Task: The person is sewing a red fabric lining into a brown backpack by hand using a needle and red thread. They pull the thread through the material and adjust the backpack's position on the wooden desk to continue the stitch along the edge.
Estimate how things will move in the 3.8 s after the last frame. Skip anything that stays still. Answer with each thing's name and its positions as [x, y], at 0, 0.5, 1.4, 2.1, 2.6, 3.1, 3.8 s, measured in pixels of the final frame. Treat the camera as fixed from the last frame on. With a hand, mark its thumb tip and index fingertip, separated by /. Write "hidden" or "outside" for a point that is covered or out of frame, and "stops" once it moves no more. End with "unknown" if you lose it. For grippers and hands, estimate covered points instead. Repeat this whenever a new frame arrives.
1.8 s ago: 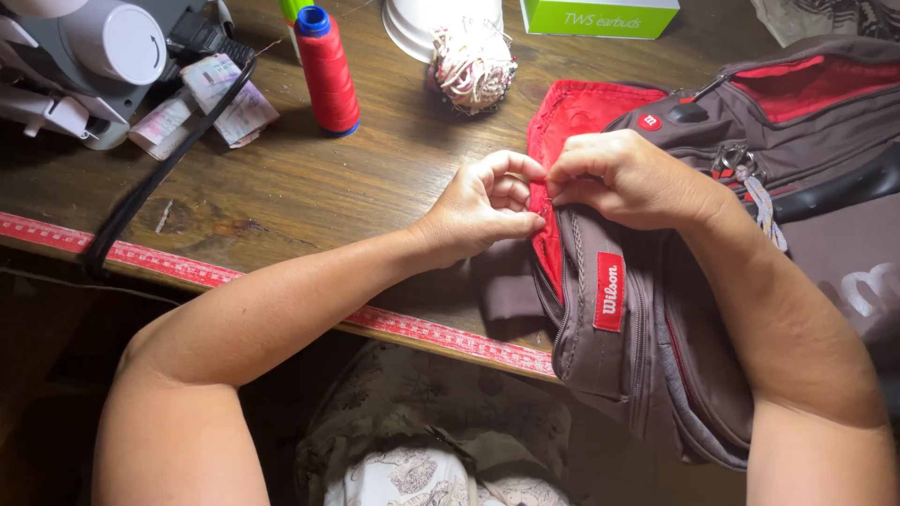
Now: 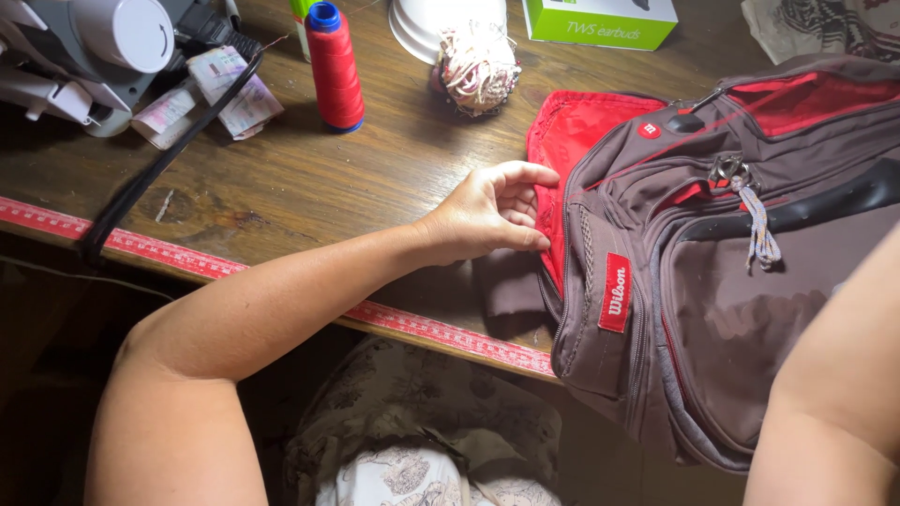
left hand: [546, 248]/[555, 184] [548, 249]/[561, 186] [548, 251]/[561, 189] [551, 254]/[560, 184] [548, 249]/[555, 183] [551, 252]/[556, 184] [543, 220]/[555, 178]
right hand: [877, 79]/[822, 66] [585, 183]/[567, 201] [579, 180]/[568, 196] [557, 196]/[554, 199] [555, 205]/[560, 199] [564, 225]/[557, 201] [560, 214]/[578, 190]

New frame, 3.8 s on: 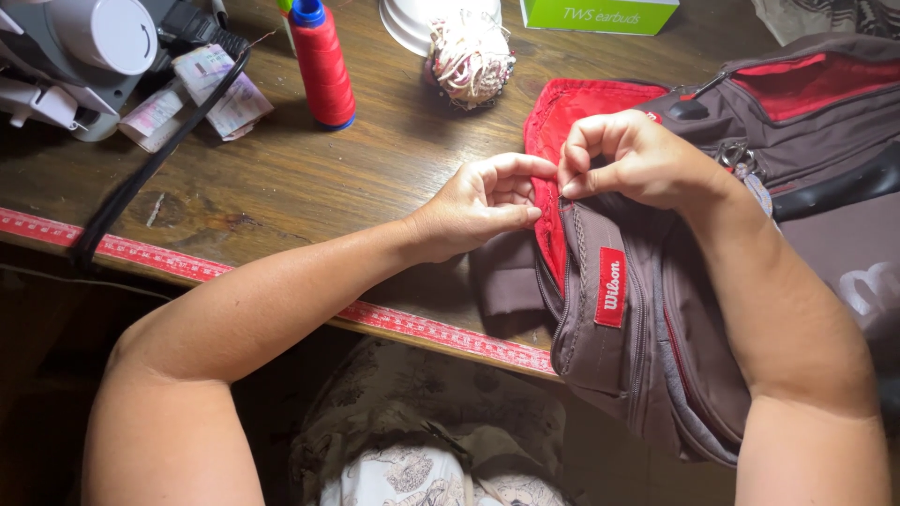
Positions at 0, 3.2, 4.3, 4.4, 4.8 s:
sewing needle with red thread: [558, 195] [847, 44] [553, 206] stops
left hand: [542, 211]/[554, 167] [540, 244]/[547, 187] [543, 250]/[552, 185] [543, 236]/[553, 181] [539, 231]/[551, 180]
right hand: [559, 204]/[578, 179] [872, 60]/[800, 46] [556, 196]/[558, 199] [556, 199]/[559, 201] [549, 205]/[554, 202]

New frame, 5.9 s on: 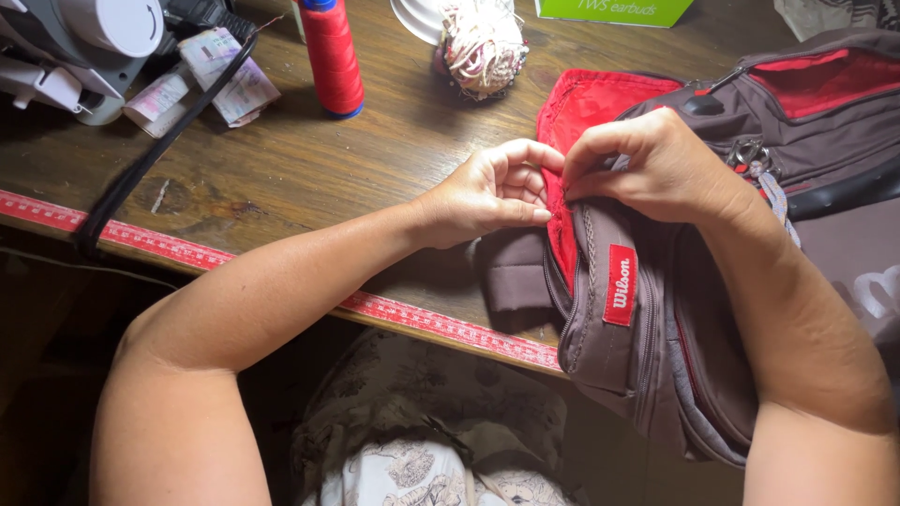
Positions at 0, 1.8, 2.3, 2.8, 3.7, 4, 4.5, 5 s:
brown backpack with red lining: [733, 242] [748, 252] [750, 252] [748, 254] [737, 250] stops
sewing needle with red thread: [564, 201] [547, 219] hidden hidden [566, 212] [563, 213] [560, 215] [557, 224]
left hand: [551, 220]/[566, 163] [558, 257]/[574, 189] [563, 259]/[577, 197] [559, 258]/[579, 193] [552, 242]/[570, 187] [552, 242]/[567, 186] [549, 241]/[564, 184] [552, 242]/[552, 184]
right hand: [562, 195]/[567, 186] [580, 219]/[567, 233] unknown

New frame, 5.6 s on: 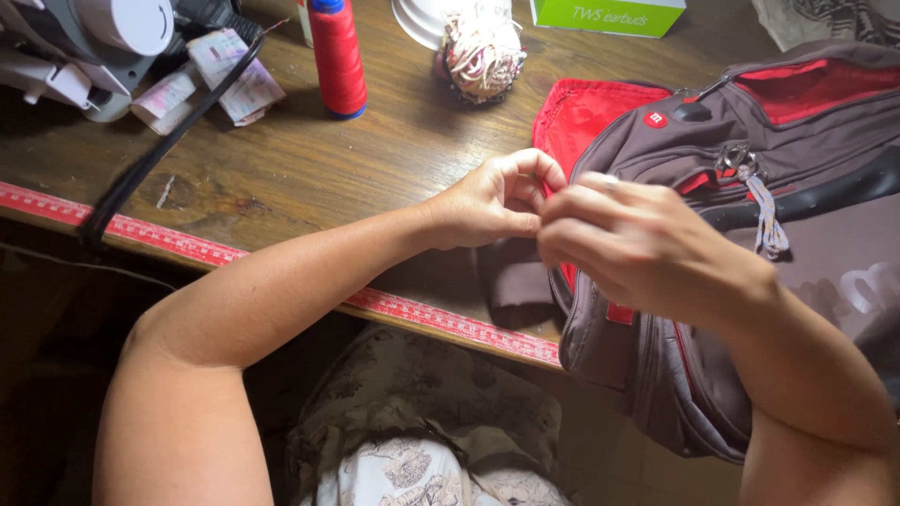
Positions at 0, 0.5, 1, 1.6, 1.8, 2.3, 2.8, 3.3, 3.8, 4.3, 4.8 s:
sewing needle with red thread: [543, 245] [601, 206] [668, 162] [564, 216] [564, 217] [565, 210] [562, 216] [564, 216] [566, 215] [566, 217] [562, 222]
left hand: [551, 228]/[560, 193] [553, 232]/[568, 192] [556, 220]/[565, 199] [556, 220]/[566, 200] [558, 220]/[569, 190] [553, 220]/[555, 192] [562, 244]/[563, 213] [553, 240]/[556, 201] stops

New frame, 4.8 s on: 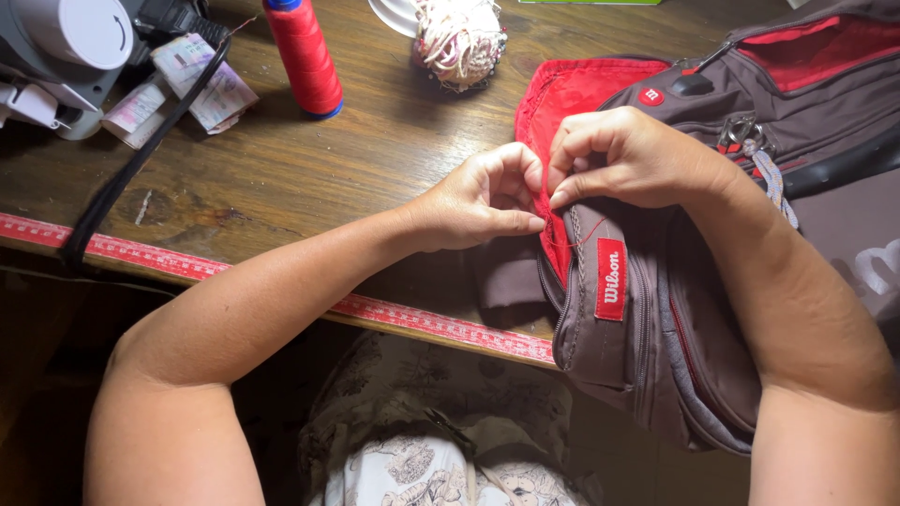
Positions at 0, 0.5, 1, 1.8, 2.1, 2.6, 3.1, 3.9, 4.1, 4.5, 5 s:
brown backpack with red lining: [724, 228] [729, 229] [729, 229] [723, 228] [724, 230] [729, 230] [722, 236] [792, 233] [786, 237] [764, 229] [761, 233]
sewing needle with red thread: [551, 209] [551, 240] [550, 221] [553, 220] [525, 231] [587, 162] [655, 86] hidden hidden hidden [577, 196]
left hand: [546, 229]/[545, 189] [546, 229]/[538, 192] [547, 229]/[548, 210] [540, 228]/[545, 186] [540, 228]/[546, 190] [548, 240]/[562, 192] [546, 256]/[535, 184] [566, 240]/[564, 239] [562, 229]/[549, 239] [555, 222]/[555, 230] [553, 201]/[559, 210]
right hand: [550, 205]/[559, 193] [551, 273]/[566, 253] [549, 146]/[558, 145] [563, 229]/[554, 214] [544, 229]/[529, 232] [884, 85]/[863, 124] [734, 59]/[710, 81] [698, 212]/[721, 165] [688, 208]/[697, 146] [600, 209]/[579, 189] [585, 181]/[578, 184]

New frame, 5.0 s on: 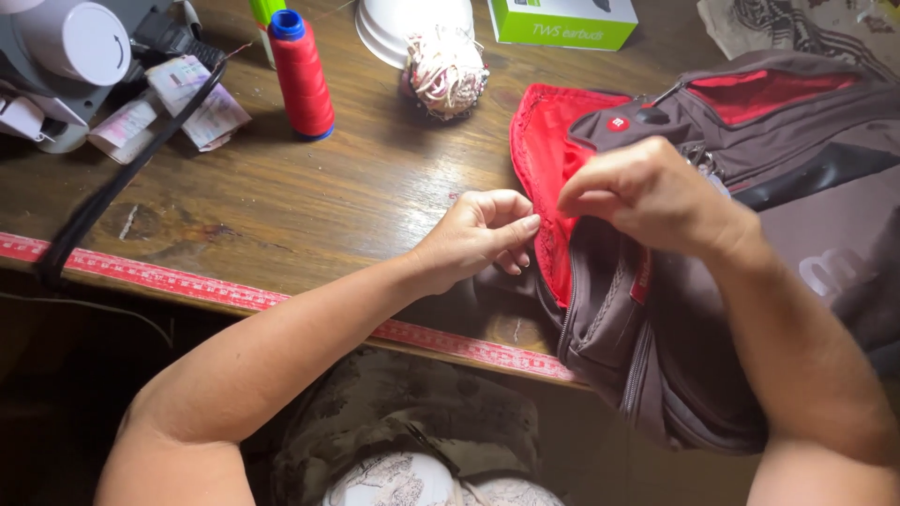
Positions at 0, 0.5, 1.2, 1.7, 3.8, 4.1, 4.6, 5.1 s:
brown backpack with red lining: [720, 246] [704, 233] [701, 234] [699, 236] [695, 244] [698, 245] [693, 245] [691, 245]
left hand: [537, 219]/[542, 228] [534, 218]/[537, 225] [533, 218]/[540, 223] [531, 219]/[537, 223] [544, 243]/[533, 242] [544, 245]/[533, 253] [539, 244]/[527, 252] [536, 243]/[525, 248]
right hand: [567, 201]/[561, 203] [561, 194]/[555, 197] [552, 200]/[548, 201] [542, 208]/[541, 204] [752, 129]/[726, 139] [563, 211]/[573, 221] [551, 211]/[555, 211] [548, 214]/[551, 208]

